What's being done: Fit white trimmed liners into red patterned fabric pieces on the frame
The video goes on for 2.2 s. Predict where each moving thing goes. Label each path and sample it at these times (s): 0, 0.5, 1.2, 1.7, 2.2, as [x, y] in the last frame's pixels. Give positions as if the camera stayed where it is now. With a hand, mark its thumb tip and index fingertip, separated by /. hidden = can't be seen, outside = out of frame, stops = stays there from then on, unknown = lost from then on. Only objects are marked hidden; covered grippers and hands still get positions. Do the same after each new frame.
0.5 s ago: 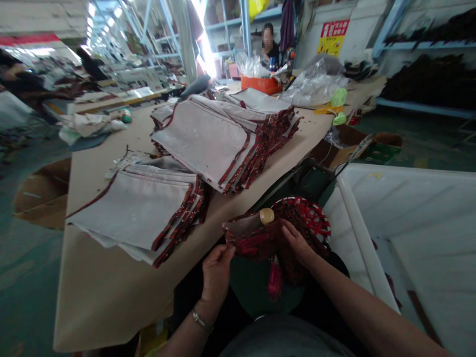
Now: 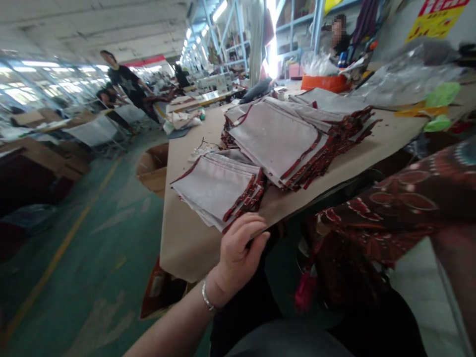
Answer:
white-lined red patterned fabric piece: [214, 185] [214, 185] [229, 199] [277, 229] [357, 279]
left hand: [265, 234]/[268, 228] [224, 212]/[229, 211] [226, 241]/[231, 242] [295, 249]/[291, 251] [327, 252]/[315, 261]

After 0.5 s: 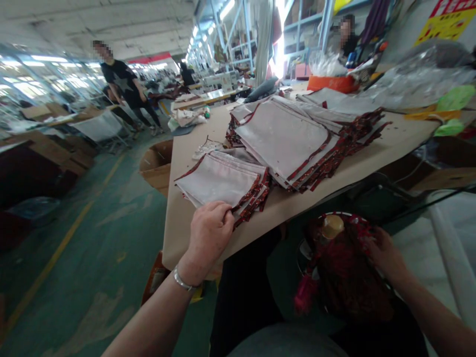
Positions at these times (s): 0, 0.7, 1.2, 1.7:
white-lined red patterned fabric piece: [216, 181] [233, 198] [281, 230] [366, 284]
left hand: [228, 211]/[233, 210] [230, 241]/[236, 242] [300, 251]/[296, 253] [334, 256]/[321, 264]

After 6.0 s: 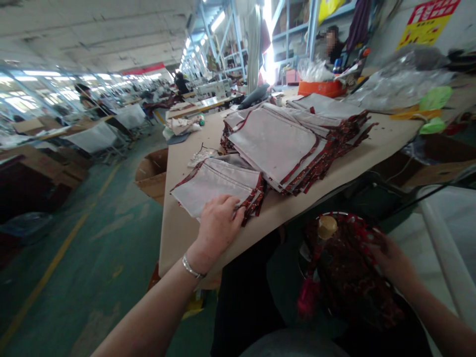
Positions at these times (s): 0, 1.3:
white-lined red patterned fabric piece: [213, 186] [204, 210]
left hand: [242, 208]/[240, 206] [217, 239]/[231, 240]

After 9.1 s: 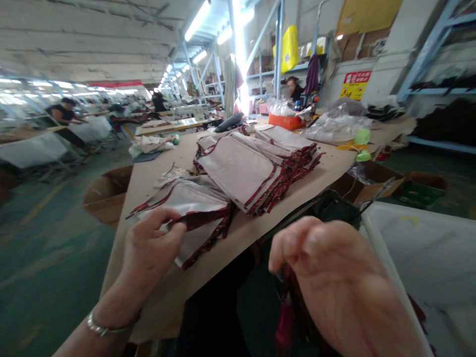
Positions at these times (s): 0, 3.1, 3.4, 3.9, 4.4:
white-lined red patterned fabric piece: [190, 202] [281, 258] [292, 244] hidden hidden
left hand: [181, 224]/[181, 222] [263, 265]/[262, 268] [270, 262]/[270, 266] [244, 268]/[247, 257] [191, 267]/[193, 259]
right hand: [320, 260]/[289, 235] [297, 265]/[295, 257] [297, 241]/[292, 231] unknown

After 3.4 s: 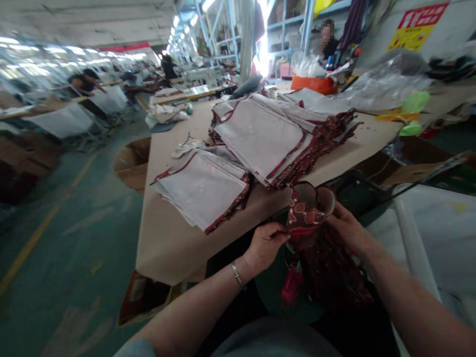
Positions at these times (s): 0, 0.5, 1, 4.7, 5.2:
white-lined red patterned fabric piece: [204, 186] [204, 186] [204, 186] [290, 231] [395, 167]
left hand: [289, 235]/[288, 238] [266, 238]/[269, 228] [211, 231]/[214, 225] [279, 226]/[282, 225] [234, 194]/[236, 187]

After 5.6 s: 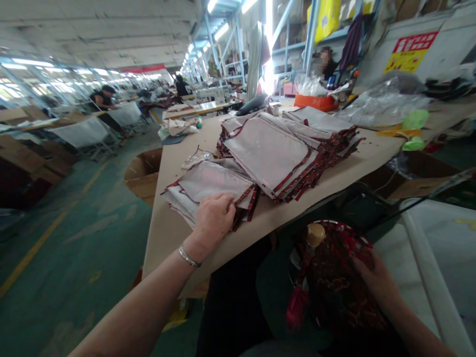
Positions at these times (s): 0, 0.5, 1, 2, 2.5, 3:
white-lined red patterned fabric piece: [214, 181] [212, 179] [226, 195] [341, 274] [313, 244] [312, 250]
left hand: [233, 203]/[235, 202] [228, 198]/[230, 201] [219, 228]/[224, 228] [315, 242]/[313, 247] [307, 240]/[305, 245] [297, 239]/[298, 234]

